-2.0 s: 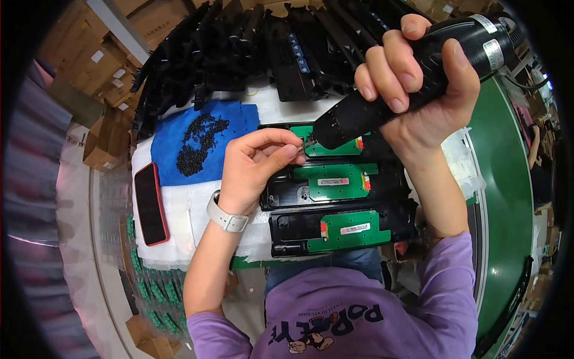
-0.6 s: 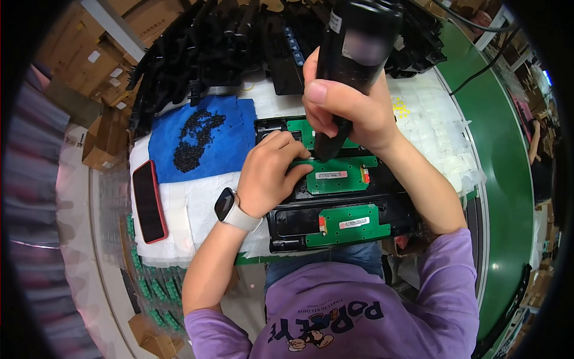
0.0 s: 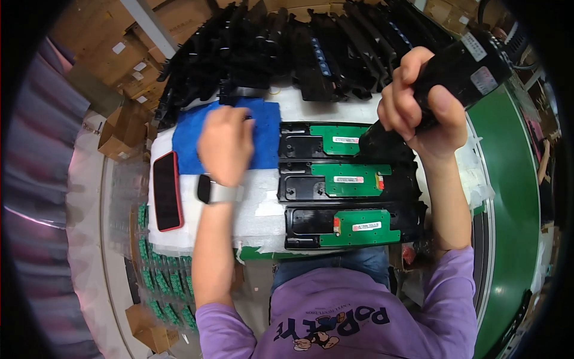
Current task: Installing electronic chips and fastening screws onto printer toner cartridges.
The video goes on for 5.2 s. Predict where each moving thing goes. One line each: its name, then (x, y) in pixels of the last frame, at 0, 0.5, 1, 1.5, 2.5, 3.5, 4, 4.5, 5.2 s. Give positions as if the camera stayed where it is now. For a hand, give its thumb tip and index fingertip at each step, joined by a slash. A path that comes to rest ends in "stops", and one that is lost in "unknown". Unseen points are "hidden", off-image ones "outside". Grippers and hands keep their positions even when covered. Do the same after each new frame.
black electric screwdriver: (435, 90) (444, 97) (450, 97) (451, 116) (405, 95) (431, 107) (427, 109) (422, 92) (413, 93)
left hand: (252, 121)/(247, 116) (215, 126)/(213, 124) (273, 122)/(287, 124) (328, 165)/(334, 161) (324, 162)/(325, 158) (324, 164)/(330, 158) (324, 172)/(325, 156) (297, 143)/(299, 133) (313, 145)/(321, 147)
right hand: (435, 91)/(406, 76) (443, 104)/(405, 80) (462, 96)/(427, 71) (501, 121)/(445, 75) (373, 97)/(366, 106) (473, 80)/(434, 62) (461, 79)/(425, 63) (401, 81)/(393, 85) (373, 108)/(372, 108)

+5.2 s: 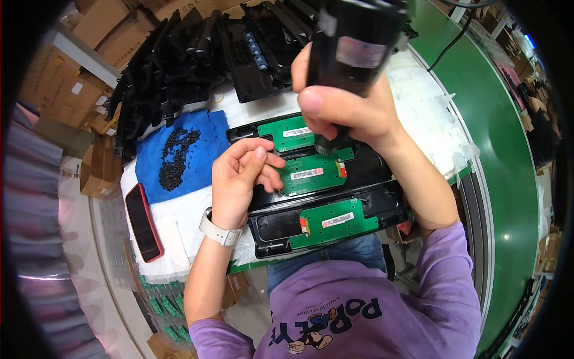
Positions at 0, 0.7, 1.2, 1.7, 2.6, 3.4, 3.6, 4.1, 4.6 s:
black electric screwdriver: (348, 65) (394, 83) (385, 75) (362, 66) (400, 82) (398, 92) (385, 85) (368, 87) (356, 93)
left hand: (263, 147)/(274, 145) (282, 169)/(287, 160) (274, 154)/(278, 140) (263, 156)/(264, 144) (269, 153)/(273, 153) (284, 168)/(286, 168) (285, 174)/(282, 150) (180, 164)/(174, 161) (201, 137)/(208, 136)
right hand: (297, 97)/(303, 95) (435, 46)/(378, 27) (393, 25)/(343, 33) (319, 85)/(319, 93) (450, 50)/(383, 31) (458, 62)/(399, 36) (391, 40)/(356, 50) (307, 136)/(302, 111) (292, 183)/(295, 141)

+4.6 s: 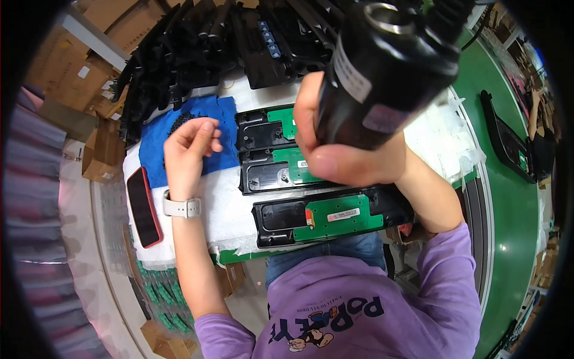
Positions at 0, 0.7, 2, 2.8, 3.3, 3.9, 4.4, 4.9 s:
black electric screwdriver: (377, 85) (424, 85) (356, 77) (371, 76) (406, 82) (420, 83) (412, 93) (448, 95)
left hand: (209, 123)/(217, 122) (277, 146)/(285, 143) (278, 144)/(281, 139) (270, 137)/(277, 142) (288, 155)/(292, 152) (256, 137)/(265, 131) (250, 129)/(264, 135) (277, 146)/(271, 138)
right hand: (307, 171)/(310, 129) (494, 78)/(423, 32) (293, 107)/(286, 98) (319, 102)/(290, 76) (463, 52)/(401, 21) (377, 102)/(357, 84) (343, 142)/(351, 117) (479, 107)/(410, 57)

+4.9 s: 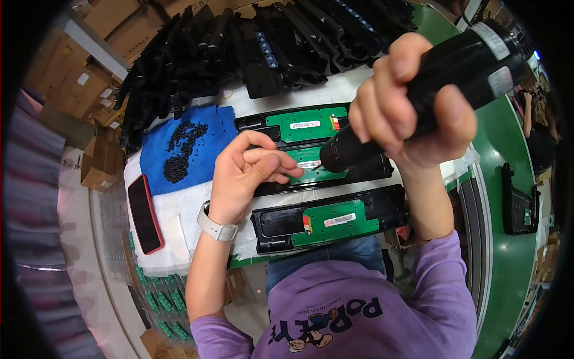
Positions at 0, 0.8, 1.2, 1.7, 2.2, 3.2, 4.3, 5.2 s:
black electric screwdriver: (429, 94) (384, 81) (268, 62) (257, 67) (247, 82) (380, 76) (417, 73) (429, 85)
left hand: (274, 151)/(269, 145) (279, 159)/(275, 165) (186, 150)/(166, 146) (175, 152)/(172, 151) (219, 138)/(230, 135) (260, 153)/(272, 155) (258, 156)/(265, 151) (263, 153)/(270, 147)
right hand: (459, 102)/(393, 63) (435, 42)/(371, 25) (222, 84)/(236, 94) (212, 100)/(227, 102) (211, 125)/(225, 124) (422, 54)/(341, 28) (396, 60)/(385, 64) (406, 82)/(386, 69)

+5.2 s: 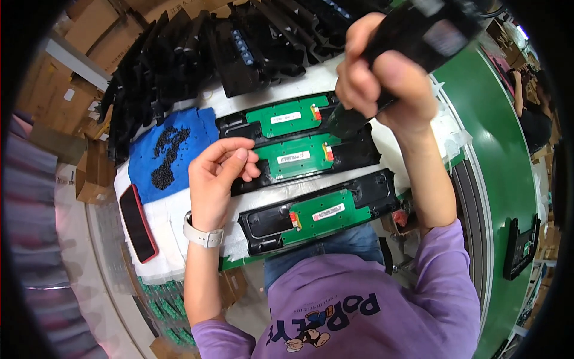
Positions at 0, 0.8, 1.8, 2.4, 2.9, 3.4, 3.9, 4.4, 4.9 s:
black electric screwdriver: (405, 61) (389, 127) (393, 179) (384, 190) (378, 201) (380, 135) (385, 129) (374, 143) (351, 210)
left hand: (244, 150)/(251, 143) (278, 179)/(284, 166) (274, 166)/(283, 171) (284, 174)/(295, 170) (277, 162)/(289, 178) (258, 154)/(263, 151) (270, 171)/(265, 175) (271, 167)/(271, 177) (293, 196)/(290, 184)
right hand: (378, 60)/(356, 49) (468, 82)/(395, 50) (379, 219)/(354, 143) (372, 231)/(355, 154) (331, 250)/(344, 185) (437, 116)/(370, 92) (487, 94)/(424, 48) (480, 119)/(416, 67) (334, 239)/(321, 174)

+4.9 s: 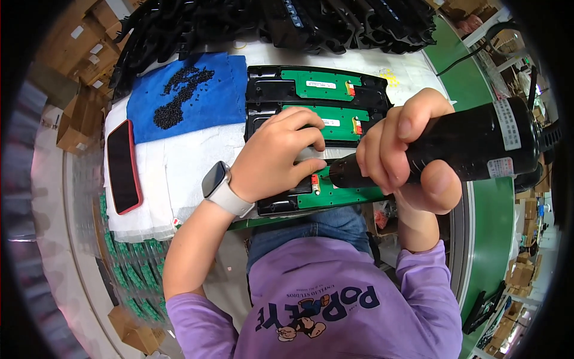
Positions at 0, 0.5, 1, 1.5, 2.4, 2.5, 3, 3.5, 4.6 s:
black electric screwdriver: (444, 151) (431, 156) (462, 186) (479, 200) (479, 112) (475, 113) (462, 104) (450, 146) (434, 236)
left hand: (317, 162)/(319, 148) (318, 161)/(310, 153) (262, 86)/(260, 85) (176, 88)/(174, 93) (287, 111)/(295, 112) (295, 121)/(301, 121) (315, 158)/(316, 155) (315, 145)/(318, 152) (313, 136)/(321, 133)
right hand: (437, 171)/(408, 121) (358, 198)/(374, 145) (490, 252)/(466, 171) (477, 267)/(471, 194) (531, 133)/(488, 61) (532, 132)/(494, 61) (510, 97)/(445, 41) (503, 154)/(458, 111) (378, 283)/(386, 224)

